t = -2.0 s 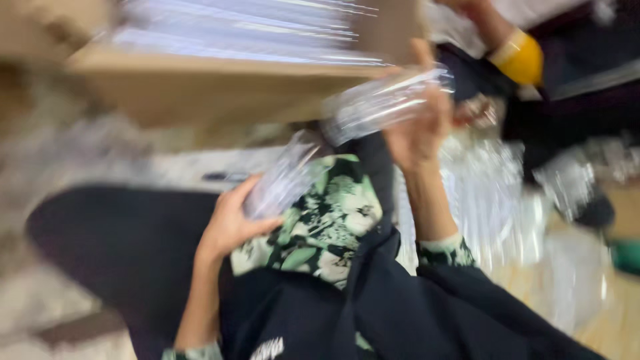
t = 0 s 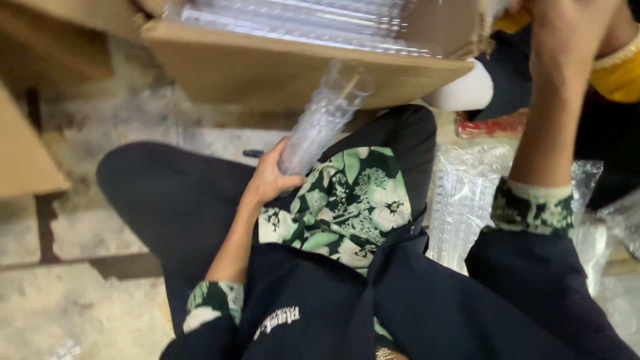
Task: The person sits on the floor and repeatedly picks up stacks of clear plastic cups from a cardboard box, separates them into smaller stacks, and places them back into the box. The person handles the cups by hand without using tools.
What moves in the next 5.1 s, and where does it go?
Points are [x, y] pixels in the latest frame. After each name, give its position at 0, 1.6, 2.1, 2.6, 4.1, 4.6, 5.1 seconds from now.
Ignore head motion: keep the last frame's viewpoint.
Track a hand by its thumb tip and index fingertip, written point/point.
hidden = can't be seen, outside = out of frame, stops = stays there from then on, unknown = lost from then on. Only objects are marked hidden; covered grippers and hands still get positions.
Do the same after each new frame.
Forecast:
long stack of clear plastic cups: hidden hidden hidden hidden outside [354, 12] [363, 29]

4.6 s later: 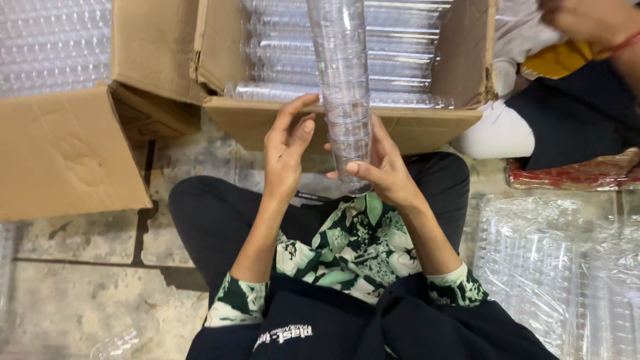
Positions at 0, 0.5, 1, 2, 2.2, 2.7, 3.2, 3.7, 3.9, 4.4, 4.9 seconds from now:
long stack of clear plastic cups: [344, 85] [354, 97] [370, 79] [351, 103] [350, 102] [345, 107] [329, 119] [318, 201] [305, 199] [270, 177] [304, 82]
single clear plastic cup: hidden hidden hidden hidden hidden hidden hidden hidden [317, 127] [378, 213] [385, 216]
left hand: [312, 122]/[315, 102] [329, 122]/[328, 119] [353, 132]/[326, 65] [324, 104]/[320, 97] [323, 104]/[308, 82] [323, 110]/[296, 64] [328, 126]/[266, 47] [335, 202]/[300, 132] [321, 206]/[287, 136] [258, 149]/[212, 101] [275, 39]/outside
right hand: [348, 165]/[353, 105] [363, 182]/[355, 127] [382, 186]/[366, 138] [374, 207]/[356, 156] [373, 207]/[355, 157] [371, 210]/[354, 157] [360, 219]/[343, 165] [355, 128]/[360, 82] [318, 119]/[325, 58] [374, 183]/[349, 173] [381, 216]/[361, 198]

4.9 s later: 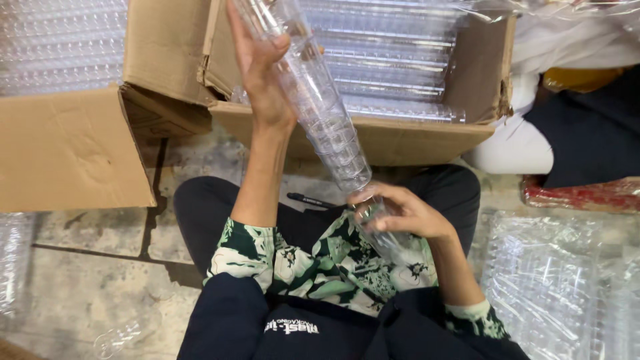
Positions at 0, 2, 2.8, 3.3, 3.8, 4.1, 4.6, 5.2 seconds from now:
single clear plastic cup: [383, 228] [388, 191] [304, 192] [325, 184] [266, 189] [234, 208] [275, 253] hidden
long stack of clear plastic cups: hidden [349, 82] [349, 82] [354, 72] outside [378, 120] [423, 190] [374, 176]
right hand: [379, 228]/[361, 207] [385, 185]/[383, 153] [406, 65]/[409, 39] [415, 91]/[426, 56] [442, 77]/[449, 6] [482, 142]/[500, 99] [552, 161]/[605, 115] [391, 200]/[451, 146]

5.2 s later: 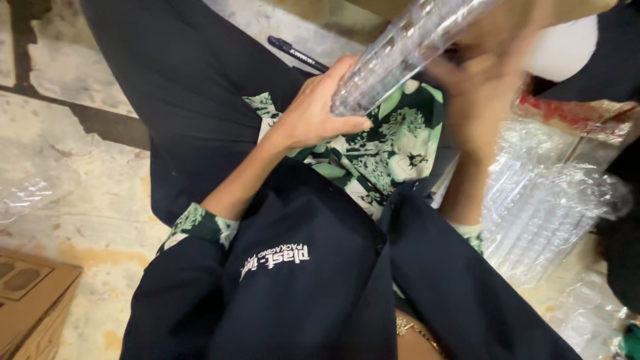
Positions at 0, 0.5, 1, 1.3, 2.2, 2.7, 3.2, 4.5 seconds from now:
long stack of clear plastic cups: [420, 35] [418, 72] [419, 72] [412, 72] [405, 72] [399, 58] [400, 52] [368, 46]
left hand: [367, 128]/[365, 61] [382, 101]/[379, 40] [390, 82]/[397, 49] [395, 51]/[391, 48] [387, 49]/[385, 29] unknown
right hand: [471, 71]/[550, 14] [399, 120]/[445, 43] [401, 123]/[443, 45] [392, 127]/[432, 49] [384, 138]/[415, 60] [372, 140]/[405, 57] [370, 140]/[404, 54] [362, 127]/[378, 70]

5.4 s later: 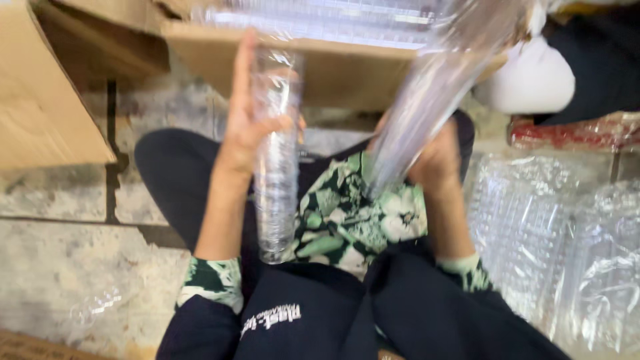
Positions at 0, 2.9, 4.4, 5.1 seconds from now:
short stack of clear plastic cups: [420, 118] [326, 133] [356, 123] [363, 132]
right hand: [433, 155]/[403, 119] [340, 155]/[328, 126] [369, 138]/[352, 109] [384, 127]/[361, 105]

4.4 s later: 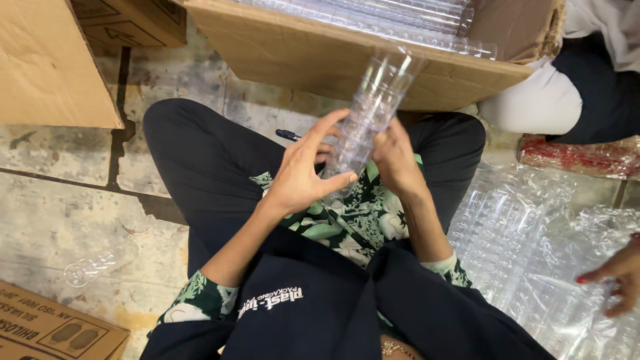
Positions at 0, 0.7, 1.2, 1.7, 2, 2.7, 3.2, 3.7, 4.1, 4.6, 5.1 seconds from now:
short stack of clear plastic cups: [368, 120] [373, 130] [356, 122] [308, 122] [294, 116] [313, 132] [319, 131] [327, 140] [325, 140] [328, 147] [358, 146]
long stack of clear plastic cups: hidden hidden hidden outside outside outside outside outside outside [292, 8] [292, 8]
short stack of clear plastic cups: hidden hidden hidden hidden hidden hidden hidden outside outside outside [486, 55]
left hand: [352, 180]/[342, 111] [352, 190]/[348, 122] [357, 171]/[339, 110] [305, 155]/[306, 107] [295, 148]/[293, 104] [310, 169]/[303, 117] [312, 169]/[311, 113] [318, 177]/[320, 121] [315, 176]/[317, 121] [320, 181]/[325, 128] [334, 192]/[344, 134]
right hand: [379, 137]/[365, 106] [395, 128]/[375, 103] [359, 127]/[362, 86] outside outside outside outside outside outside outside [491, 78]/outside

